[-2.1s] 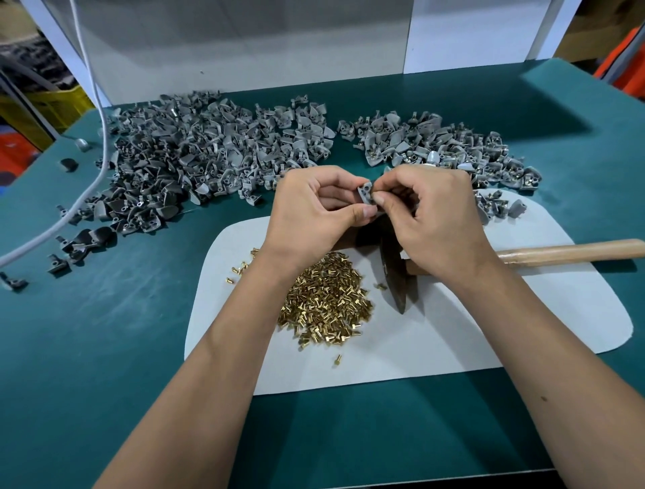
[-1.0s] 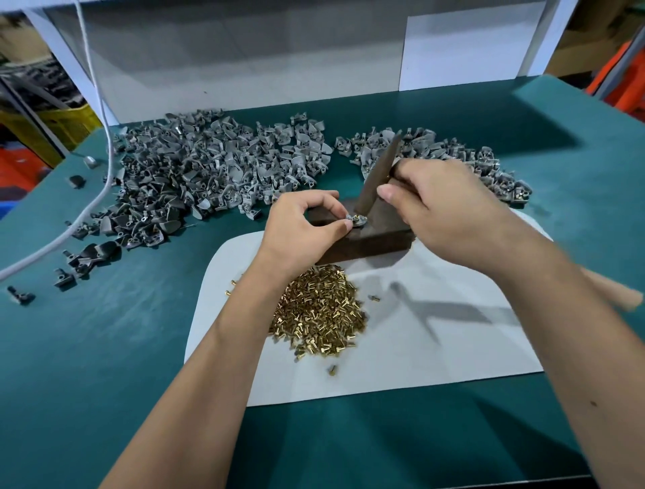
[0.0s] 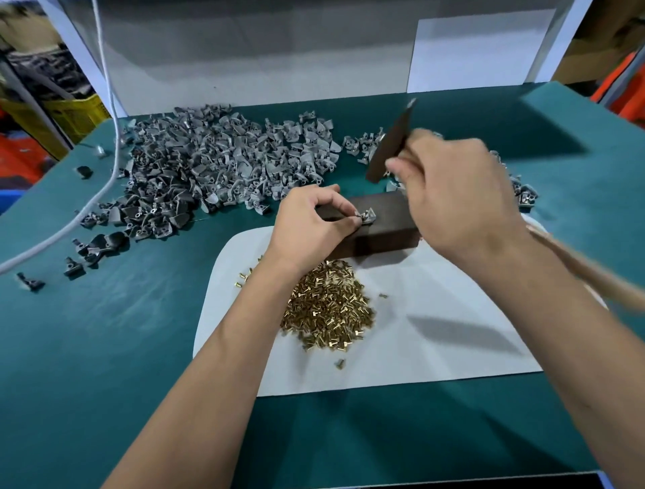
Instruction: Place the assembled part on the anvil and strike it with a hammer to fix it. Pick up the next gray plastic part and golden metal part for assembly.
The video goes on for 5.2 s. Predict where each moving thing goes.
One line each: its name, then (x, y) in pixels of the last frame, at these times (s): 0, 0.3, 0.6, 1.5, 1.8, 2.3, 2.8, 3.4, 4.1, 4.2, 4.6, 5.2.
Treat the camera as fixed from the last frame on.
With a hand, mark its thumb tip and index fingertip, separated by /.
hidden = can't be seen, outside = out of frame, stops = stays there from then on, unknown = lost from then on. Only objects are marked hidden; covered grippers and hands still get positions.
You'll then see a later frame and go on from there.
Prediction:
hammer with wooden handle: (390, 144) (397, 132) (404, 137) (420, 278) (409, 282) stops
small gray plastic part: (367, 216) (366, 215) (366, 215) (367, 216) (370, 218) (395, 199) hidden hidden hidden hidden hidden hidden
small gray plastic part: hidden hidden hidden hidden hidden hidden (257, 210) (248, 208) (211, 174) (213, 169) (319, 176) (366, 196)
left hand: (356, 222)/(356, 217) (354, 222)/(355, 217) (354, 222)/(354, 217) (353, 215)/(357, 217) (356, 216)/(358, 219) (304, 179)/(309, 196) (255, 213)/(263, 200) (240, 202)/(243, 201) (225, 179)/(213, 177) (224, 174)/(220, 170) (326, 184)/(327, 164) (362, 210)/(366, 187)
right hand: (390, 156)/(397, 159) (393, 150)/(400, 154) (399, 154)/(407, 162) (439, 290)/(429, 270) (415, 265)/(421, 260) (380, 206)/(397, 203) (427, 183)/(448, 187) (248, 277)/(250, 272) (238, 276)/(237, 277) (243, 271)/(238, 275) (350, 201)/(341, 200) (381, 194)/(384, 176)

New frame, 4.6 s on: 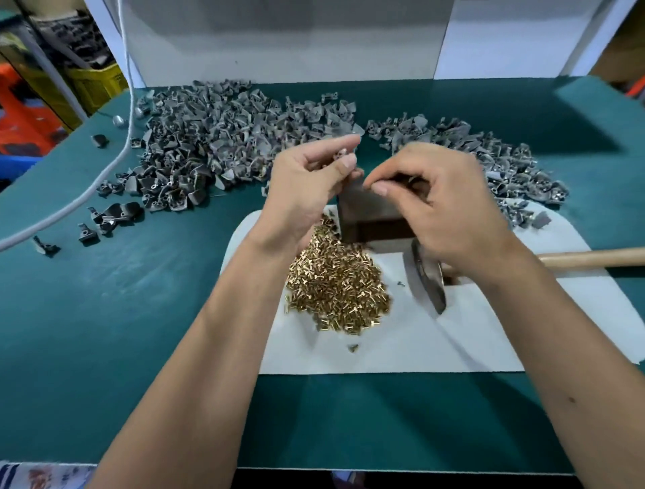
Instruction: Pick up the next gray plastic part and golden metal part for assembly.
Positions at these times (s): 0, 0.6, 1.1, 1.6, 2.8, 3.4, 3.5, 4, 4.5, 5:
hammer with wooden handle: (430, 274) (430, 274) (430, 274) (430, 274) (430, 274) (430, 274) (430, 274) (430, 274) (434, 274) (409, 157)
small gray plastic part: (342, 156) (390, 180) (392, 186) (395, 188) (405, 181) (401, 188) (402, 188) (392, 182) (381, 200) (380, 200)
small golden rivet: hidden (400, 177) (397, 186) (400, 191) (409, 183) (406, 190) (406, 190) (396, 184) (382, 195) (380, 197)
left hand: (348, 166)/(351, 145) (385, 194)/(391, 170) (385, 201)/(390, 174) (389, 203)/(393, 178) (402, 199)/(401, 179) (395, 204)/(395, 189) (397, 204)/(397, 189) (399, 203)/(395, 175) (370, 196)/(374, 187) (369, 202)/(370, 198)
right hand: (375, 184)/(365, 182) (407, 178)/(411, 159) (406, 186)/(402, 170) (416, 199)/(415, 195) (422, 176)/(418, 175) (418, 185)/(415, 187) (419, 186)/(414, 187) (426, 174)/(410, 179) (445, 285)/(448, 269) (415, 161)/(422, 183)

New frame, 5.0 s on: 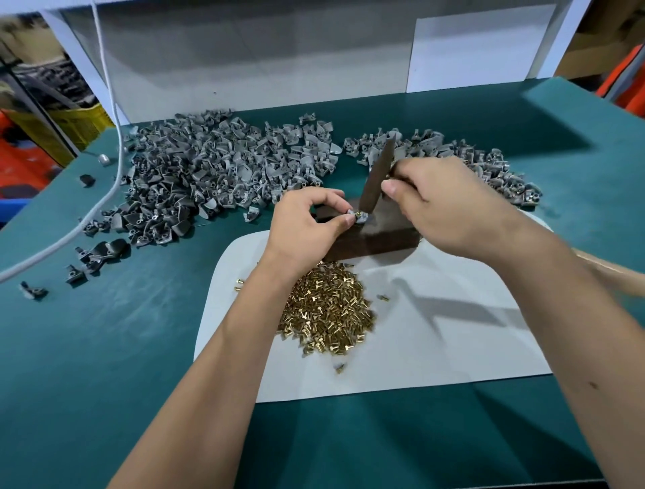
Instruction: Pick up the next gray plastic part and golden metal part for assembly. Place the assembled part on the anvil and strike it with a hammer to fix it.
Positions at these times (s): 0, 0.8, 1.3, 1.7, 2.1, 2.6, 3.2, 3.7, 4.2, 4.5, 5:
hammer with wooden handle: (377, 177) (366, 179) (379, 149) (371, 179) (380, 185) (410, 285) (482, 274) stops
small gray plastic part: (360, 217) (360, 217) (360, 216) (360, 218) (361, 216) (361, 215) (390, 199) hidden hidden hidden hidden
small gray plastic part: hidden hidden hidden hidden hidden hidden hidden (250, 211) (258, 216) (270, 220) (315, 209)
small golden rivet: (383, 297) (383, 297) (383, 297) (383, 297) (383, 297) (383, 297) (383, 297) (383, 297) (369, 298) (324, 255) (328, 231)
left hand: (349, 220)/(350, 216) (349, 219)/(349, 216) (350, 219)/(350, 216) (349, 220)/(350, 215) (350, 222)/(352, 215) (352, 217)/(357, 216) (356, 198)/(359, 210) (255, 216)/(262, 202) (259, 220)/(263, 205) (268, 220)/(270, 216) (310, 217)/(312, 202)
right hand: (387, 179)/(395, 199) (375, 181)/(386, 195) (382, 163)/(390, 174) (380, 180)/(390, 194) (383, 192)/(400, 204) (424, 294)/(425, 276) (385, 206)/(387, 192) (373, 248)/(373, 246) (359, 294)/(368, 294) (325, 255)/(330, 257) (338, 228)/(330, 226)

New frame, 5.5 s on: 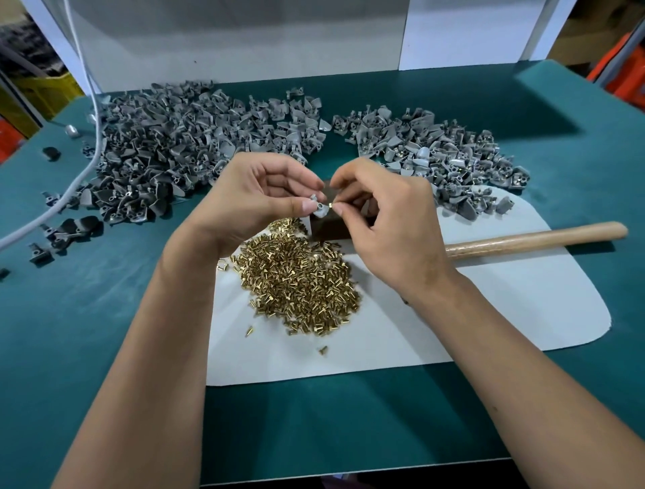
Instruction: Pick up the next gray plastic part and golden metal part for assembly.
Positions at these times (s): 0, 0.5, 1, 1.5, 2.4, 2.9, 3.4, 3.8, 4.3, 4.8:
hammer with wooden handle: (474, 248) (474, 248) (474, 248) (474, 248) (474, 248) (474, 248) (474, 248) (474, 248) (474, 248) (398, 262)
small gray plastic part: (319, 207) (336, 195) (346, 185) (350, 188) (354, 185) (362, 177) (364, 182) (358, 177) (362, 183) (353, 196)
small golden rivet: (330, 205) (340, 194) (350, 187) (355, 192) (358, 182) (367, 178) (371, 180) (364, 179) (361, 179) (355, 191)
left hand: (314, 213)/(316, 189) (334, 193)/(333, 177) (339, 200)/(341, 172) (350, 211)/(346, 173) (345, 187)/(347, 173) (363, 198)/(358, 171) (365, 203)/(363, 180) (365, 200)/(359, 175) (351, 184)/(350, 178) (345, 195)/(344, 182)
right hand: (338, 203)/(335, 186) (346, 194)/(349, 179) (357, 188)/(362, 177) (365, 195)/(363, 190) (367, 177)/(364, 174) (378, 173)/(375, 178) (377, 178)/(372, 183) (382, 168)/(366, 172) (391, 173)/(383, 181) (409, 275)/(409, 255)

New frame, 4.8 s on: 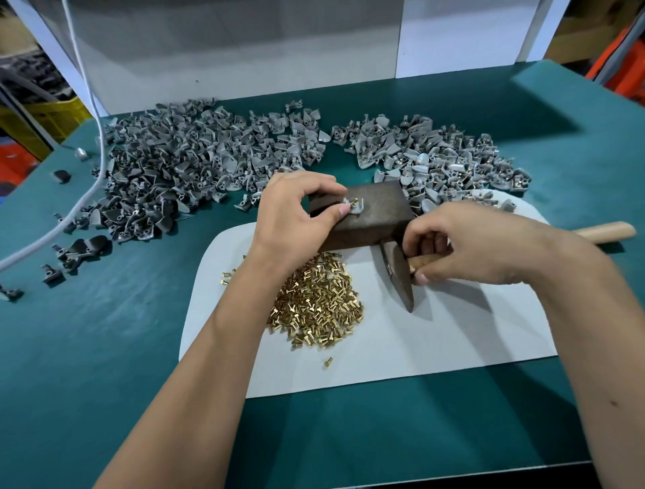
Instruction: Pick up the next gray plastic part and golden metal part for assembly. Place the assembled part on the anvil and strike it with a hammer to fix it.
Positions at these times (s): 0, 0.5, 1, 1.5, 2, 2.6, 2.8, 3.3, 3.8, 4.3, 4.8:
hammer with wooden handle: (398, 272) (372, 150) (388, 112) (371, 160) (365, 163) (364, 162) (360, 163) (380, 257) (390, 280) stops
small gray plastic part: (354, 206) (355, 205) (354, 205) (355, 204) (353, 207) (355, 208) (353, 206) (353, 204) (357, 204) (364, 197) (366, 206)
left hand: (345, 205)/(343, 192) (341, 209)/(345, 207) (341, 209)/(344, 204) (341, 210)/(344, 206) (342, 210)/(343, 207) (342, 209)/(344, 205) (340, 211)/(342, 207) (339, 208)/(345, 208) (345, 208)/(351, 208) (347, 201)/(351, 209) (355, 209)/(354, 204)
right hand: (412, 282)/(411, 263) (379, 158)/(388, 176) (386, 129)/(388, 148) (380, 157)/(393, 173) (369, 168)/(384, 186) (368, 163)/(383, 180) (366, 163)/(378, 174) (394, 272)/(399, 255) (370, 214)/(372, 200) (360, 203)/(371, 202) (364, 217)/(377, 211)

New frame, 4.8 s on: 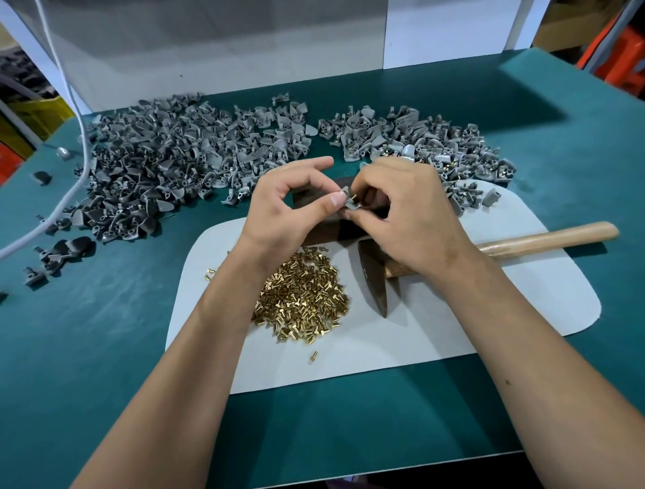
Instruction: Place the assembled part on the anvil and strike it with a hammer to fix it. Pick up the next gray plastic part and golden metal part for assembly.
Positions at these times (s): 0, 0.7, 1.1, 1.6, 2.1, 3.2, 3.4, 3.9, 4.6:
small gray plastic part: (350, 199) (380, 173) hidden hidden hidden hidden hidden hidden hidden
small gray plastic part: hidden hidden hidden hidden (225, 188) (336, 176) stops
small golden rivet: hidden hidden (235, 343) (236, 323) (237, 303) (350, 170) (348, 173) (348, 180) (350, 181)
left hand: (339, 202)/(338, 197) (306, 178)/(308, 187) (239, 209)/(245, 197) (211, 210)/(224, 197) (228, 192)/(223, 188) (338, 196)/(333, 172) stops
right hand: (348, 210)/(361, 204) (368, 179)/(381, 170) (413, 166)/(413, 146) (227, 343)/(227, 333) (225, 298)/(232, 300) (356, 165)/(348, 159) (351, 169)/(344, 162) (352, 177)/(347, 173) (357, 176)/(348, 169)

